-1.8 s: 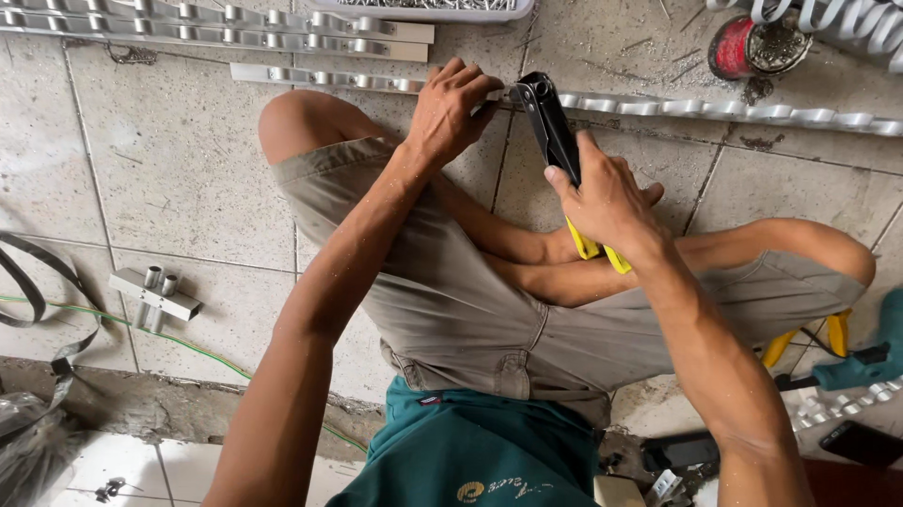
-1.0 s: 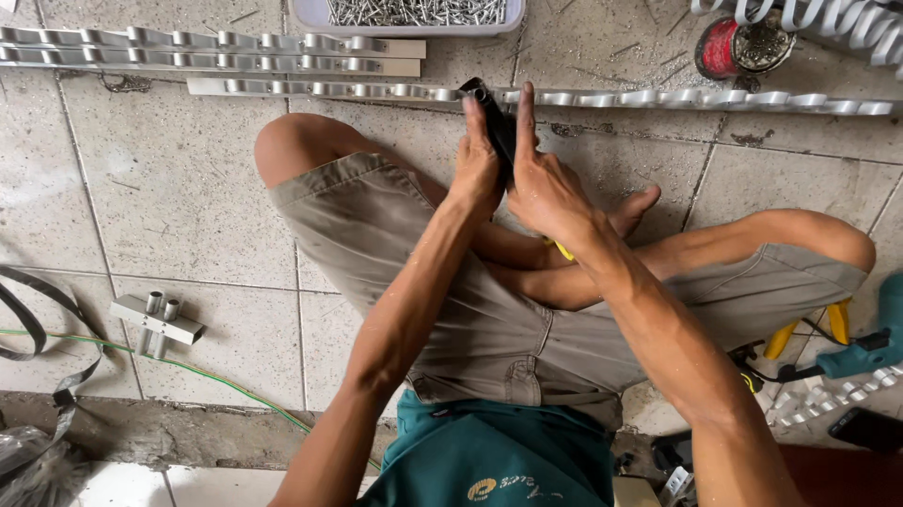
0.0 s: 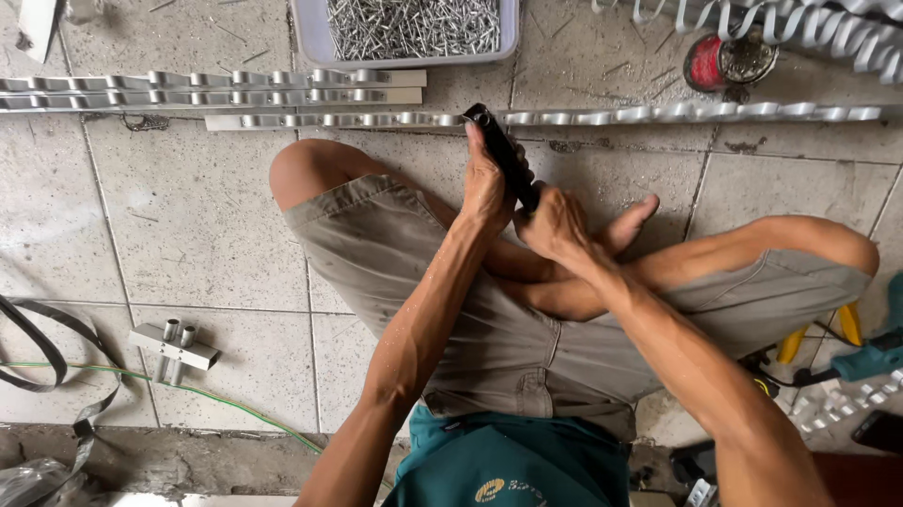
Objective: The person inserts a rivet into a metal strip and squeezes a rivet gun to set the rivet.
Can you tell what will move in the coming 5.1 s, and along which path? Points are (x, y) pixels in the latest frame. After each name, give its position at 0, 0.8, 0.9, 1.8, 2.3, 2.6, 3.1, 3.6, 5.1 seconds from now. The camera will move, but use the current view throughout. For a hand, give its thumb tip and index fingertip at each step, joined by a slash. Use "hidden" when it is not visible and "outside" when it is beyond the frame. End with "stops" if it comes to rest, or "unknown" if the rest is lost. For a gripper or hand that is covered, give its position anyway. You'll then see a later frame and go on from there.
black rivet gun with yellow handles: (516, 176) (525, 179) (521, 178) (466, 203) (446, 291) (455, 285) (465, 245) (489, 252) (542, 176)
long metal strip with wavy band: (559, 118) (559, 118) (559, 118) (559, 118) (559, 118) (559, 118) (559, 118) (559, 118) (508, 118)
left hand: (467, 116)/(512, 147) (455, 112)/(504, 139) (455, 113)/(505, 140) (448, 158)/(475, 150) (436, 280)/(432, 240) (462, 277)/(436, 266) (532, 231)/(501, 236) (548, 242)/(517, 246) (486, 127)/(482, 120)
right hand: (518, 213)/(532, 209) (525, 226)/(558, 218) (527, 217)/(553, 213) (468, 263)/(512, 286) outside outside (606, 242)/(592, 227) (644, 258)/(628, 247) (526, 179)/(538, 158)

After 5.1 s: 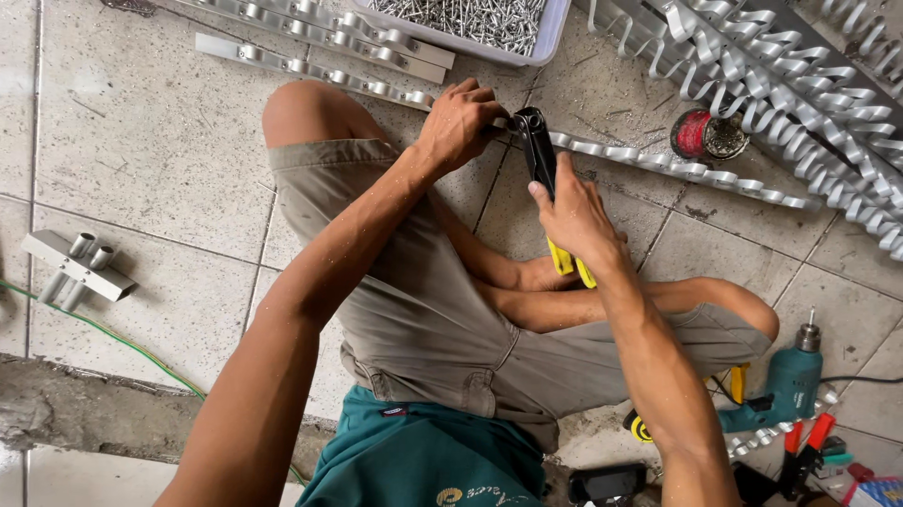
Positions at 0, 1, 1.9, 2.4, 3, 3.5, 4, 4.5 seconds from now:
black rivet gun with yellow handles: (550, 187) (519, 179) (526, 177) (529, 181) (531, 181) (574, 191) (460, 269) (487, 179)
long metal strip with wavy band: (519, 130) (465, 108) stops
left hand: (504, 129)/(503, 121) (495, 113)/(523, 152) (498, 113)/(531, 131) (496, 111)/(517, 150) (461, 96)/(524, 128) (601, 184)/(585, 184) (487, 273)/(466, 275) (537, 199)/(519, 165)
right hand: (536, 185)/(550, 170) (518, 217)/(524, 224) (517, 228)/(543, 194) (518, 229)/(545, 219) (523, 211)/(530, 227) (687, 201)/(657, 196) outside (600, 76)/(615, 73)

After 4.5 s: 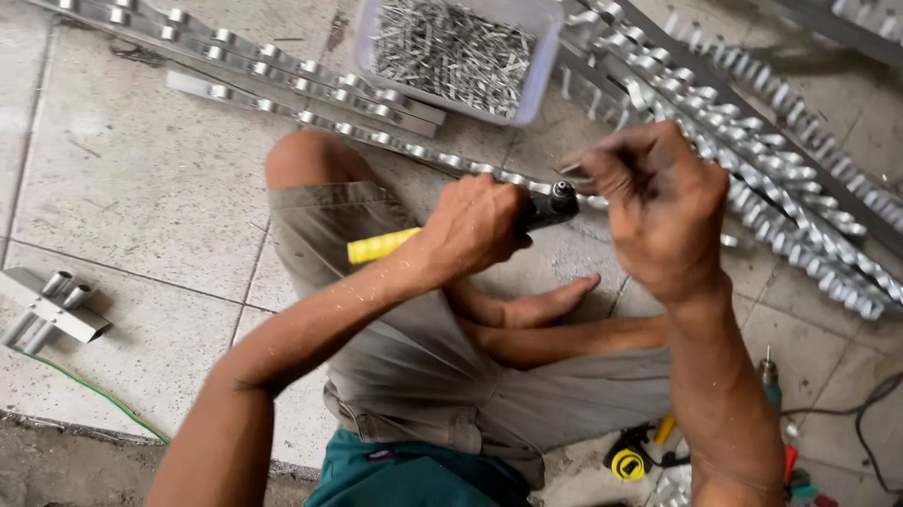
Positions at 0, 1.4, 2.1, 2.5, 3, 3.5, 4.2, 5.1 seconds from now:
black rivet gun with yellow handles: (480, 225) (543, 234) (504, 218) (506, 218) (509, 216) (513, 223) (507, 214) (503, 216)
left hand: (525, 244)/(509, 214) (497, 174)/(493, 169) (496, 165)/(515, 187) (492, 154)/(513, 192) (492, 156)/(513, 193) (487, 152)/(512, 190) (483, 151)/(509, 194) (469, 148)/(516, 182)
right hand: (587, 148)/(599, 146) (525, 228)/(543, 217) (503, 246)/(530, 163) (495, 263)/(504, 267) (501, 260)/(513, 258) (508, 266)/(529, 252) (500, 259)/(507, 257) (495, 255)/(513, 252)

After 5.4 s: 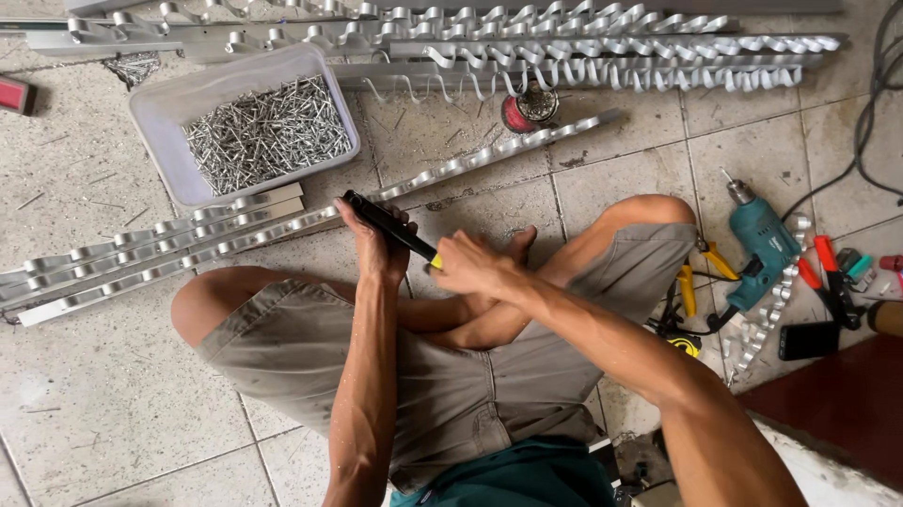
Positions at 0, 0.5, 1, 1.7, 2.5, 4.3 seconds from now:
black rivet gun with yellow handles: (399, 234) (397, 235) (397, 231) (576, 214) (539, 277) (485, 228)
left hand: (331, 201)/(387, 208) (323, 196)/(378, 211) (319, 202)/(375, 208) (393, 151)/(400, 140) unknown
right hand: (431, 269)/(450, 262) (424, 269)/(438, 264) (421, 263)/(436, 263) (590, 304)/(608, 323) (532, 285)/(535, 309) (460, 237)/(460, 235)

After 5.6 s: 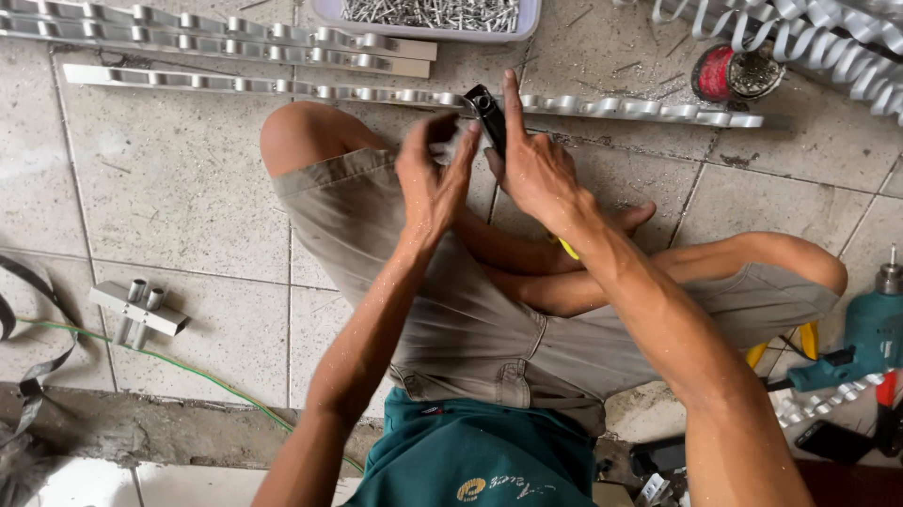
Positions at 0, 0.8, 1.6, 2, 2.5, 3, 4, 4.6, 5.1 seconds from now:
black rivet gun with yellow handles: (515, 162) (521, 178) (516, 166) (521, 172) (510, 159) (593, 211) (636, 273) (616, 267) (620, 288)
left hand: (460, 118)/(468, 111) (463, 92)/(506, 124) (462, 91)/(507, 122) (460, 90)/(505, 121) (450, 85)/(511, 113) (602, 115)/(615, 169) outside (596, 156)/(606, 141) (577, 206)/(585, 182)
right hand: (516, 156)/(516, 75) (525, 223)/(549, 220) (514, 220)/(536, 221) (531, 214)/(553, 220) (516, 199)/(529, 205) (571, 255)/(566, 260) (623, 271)/(630, 289) (606, 261)/(609, 285) (605, 293)/(609, 309)

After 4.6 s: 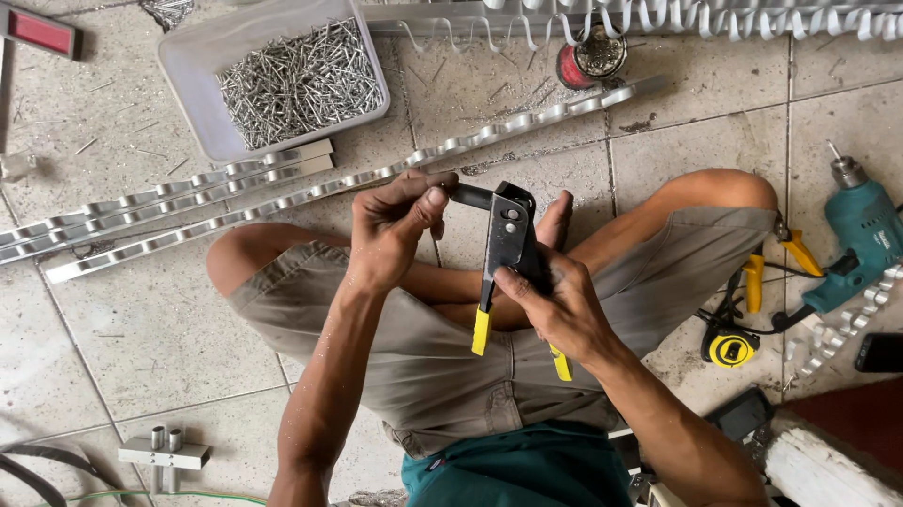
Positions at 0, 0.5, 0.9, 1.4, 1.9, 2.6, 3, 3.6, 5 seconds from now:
black rivet gun with yellow handles: (514, 270) (515, 289) (520, 384) (518, 250) (465, 190) (439, 199) (411, 205) (432, 206) (424, 211)
long metal strip with wavy band: (367, 177) (367, 177) (367, 177) (367, 177) (331, 186) (307, 195) (274, 202) stops
small silver rivet: hidden (430, 224) (444, 192) (459, 156) hidden hidden hidden hidden hidden
left hand: (439, 189)/(446, 173) (432, 237)/(430, 215) (393, 360)/(400, 335) (455, 168)/(415, 119) (399, 168)/(392, 154) (389, 175)/(373, 150) (358, 163)/(406, 179) (355, 168)/(404, 179) (352, 168)/(396, 179)
right hand: (501, 269)/(516, 288) (503, 298)/(514, 311) (526, 429)/(484, 377) (495, 244)/(476, 257) (439, 192)/(455, 166) (427, 208)/(420, 145) (436, 231)/(404, 143) (461, 238)/(481, 233) (450, 244)/(468, 240)

